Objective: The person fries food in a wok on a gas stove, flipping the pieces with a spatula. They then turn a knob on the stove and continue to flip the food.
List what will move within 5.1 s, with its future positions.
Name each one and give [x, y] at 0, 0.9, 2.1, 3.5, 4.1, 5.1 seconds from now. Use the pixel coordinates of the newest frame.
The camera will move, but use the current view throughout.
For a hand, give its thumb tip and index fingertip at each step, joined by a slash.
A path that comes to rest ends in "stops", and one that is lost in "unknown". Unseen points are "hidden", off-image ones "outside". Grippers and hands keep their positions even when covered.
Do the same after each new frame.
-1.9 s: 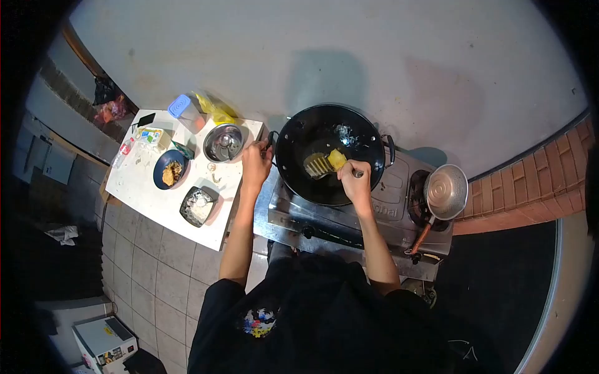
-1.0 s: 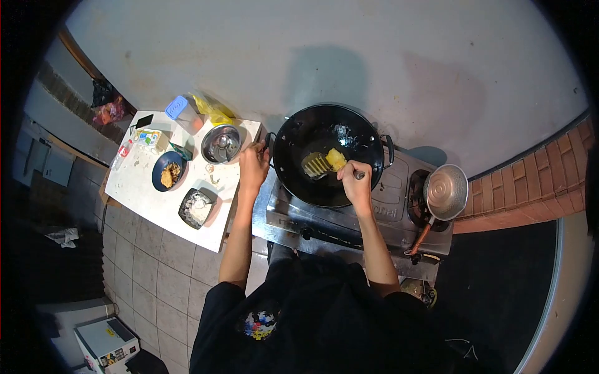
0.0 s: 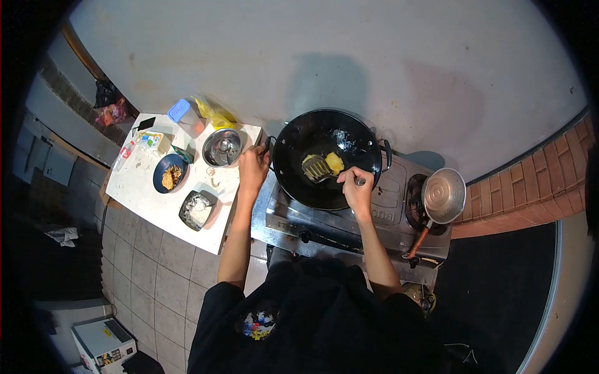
slotted spatula: [329, 174] [331, 174] [343, 171] [328, 176] [332, 174] [350, 172]
right hand: [347, 173]/[341, 180] [344, 174]/[339, 181] [357, 166]/[355, 172] [349, 166]/[343, 174] [347, 162]/[343, 169] [367, 166]/[362, 174]

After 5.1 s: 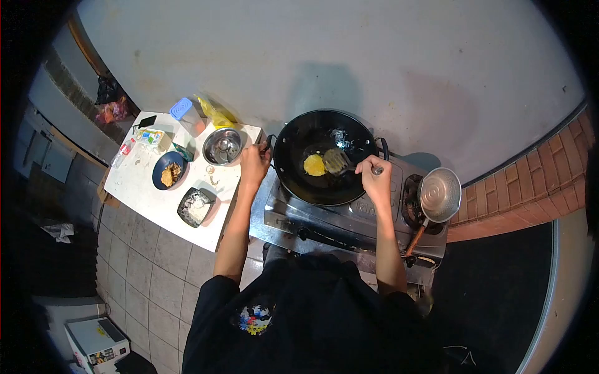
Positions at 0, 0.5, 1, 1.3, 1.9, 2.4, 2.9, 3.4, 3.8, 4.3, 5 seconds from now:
slotted spatula: [349, 167] [342, 181] [329, 176] [329, 170] [341, 168] [349, 170] [352, 169] [355, 164] [356, 157] [342, 159] [334, 155]
yellow fritter: [314, 165] [314, 165] [316, 159] [321, 149] [328, 148] [332, 148] [332, 148] [332, 148] [332, 148] [314, 150] [307, 148]
yellow fritter: [334, 161] [334, 161] [334, 160] [339, 158] [331, 165] [334, 167] [324, 169] stops
right hand: [365, 161]/[360, 169] [354, 159]/[355, 169] [342, 156]/[340, 167] [342, 159]/[338, 165] [350, 159]/[347, 168] [360, 157]/[358, 169] [364, 158]/[363, 168] [362, 157]/[364, 166] [358, 156]/[362, 160] [352, 150]/[352, 159] [343, 148]/[343, 157]

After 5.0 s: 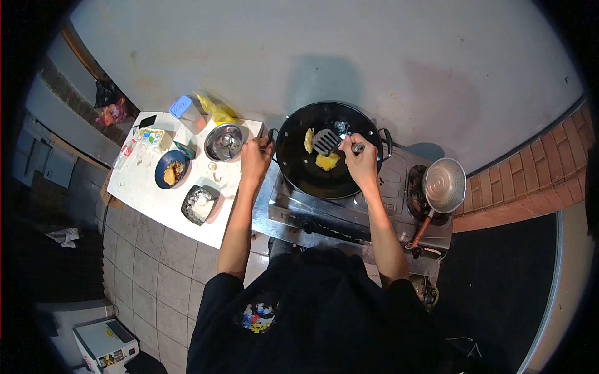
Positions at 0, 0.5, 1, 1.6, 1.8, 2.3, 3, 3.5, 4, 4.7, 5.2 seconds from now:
slotted spatula: [337, 147] [344, 149] [341, 150] [337, 161] [339, 159] [332, 160] [332, 161] [348, 157] [334, 148] [332, 156] [336, 162]
yellow fritter: [309, 140] [316, 147] [310, 147] [304, 157] [303, 152] [300, 155] [298, 150] [317, 147] [305, 146] [309, 148] [320, 151]
right hand: [346, 139]/[346, 149] [347, 142]/[353, 149] [350, 140]/[351, 150] [354, 142]/[354, 156] [359, 143]/[356, 156] [346, 146]/[345, 158] [354, 147]/[351, 158] [365, 146]/[362, 159] [345, 140]/[345, 151] [348, 143]/[344, 156] [353, 149]/[353, 161]

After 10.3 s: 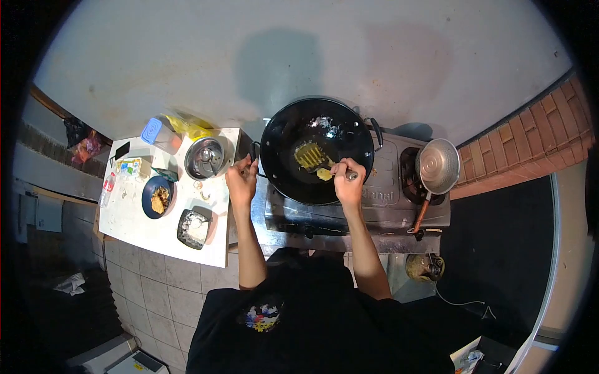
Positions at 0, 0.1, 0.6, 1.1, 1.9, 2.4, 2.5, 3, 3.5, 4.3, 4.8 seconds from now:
slotted spatula: [326, 164] [326, 164] [324, 163] [324, 163] [326, 157] [345, 159] [348, 162] [342, 175] [327, 182] [344, 167] [366, 157]
yellow fritter: [324, 174] [324, 174] [324, 174] [324, 174] [324, 174] [324, 174] [324, 174] [322, 168] [324, 167] [340, 151] [348, 147]
right hand: [342, 162]/[337, 170] [342, 162]/[337, 170] [340, 165]/[335, 173] [338, 163]/[333, 172] [346, 154]/[341, 162] [362, 152]/[357, 164] [366, 155]/[360, 167] [371, 163]/[362, 173] [353, 166]/[339, 181] [380, 158]/[362, 171] [395, 151]/[377, 160]

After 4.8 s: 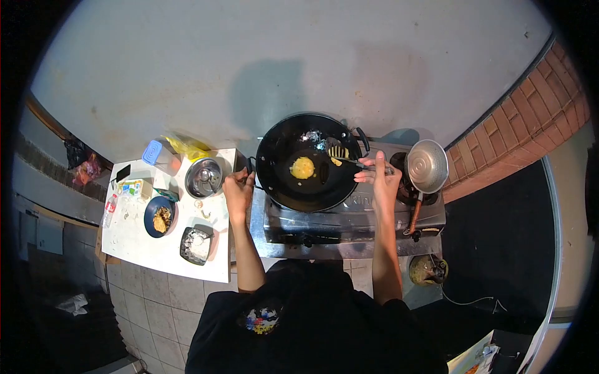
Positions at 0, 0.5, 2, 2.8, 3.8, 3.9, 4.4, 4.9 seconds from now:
slotted spatula: [355, 162] [343, 169] [317, 178] [317, 180] [318, 178] [317, 180] [319, 179] [324, 176]
yellow fritter: [338, 155] [315, 166] stops
right hand: [381, 152]/[366, 163] [364, 163]/[356, 173] [327, 173]/[330, 181] [326, 173]/[331, 184] [329, 173]/[325, 183] [328, 174]/[326, 184] [328, 176]/[328, 185] [333, 175]/[328, 183]

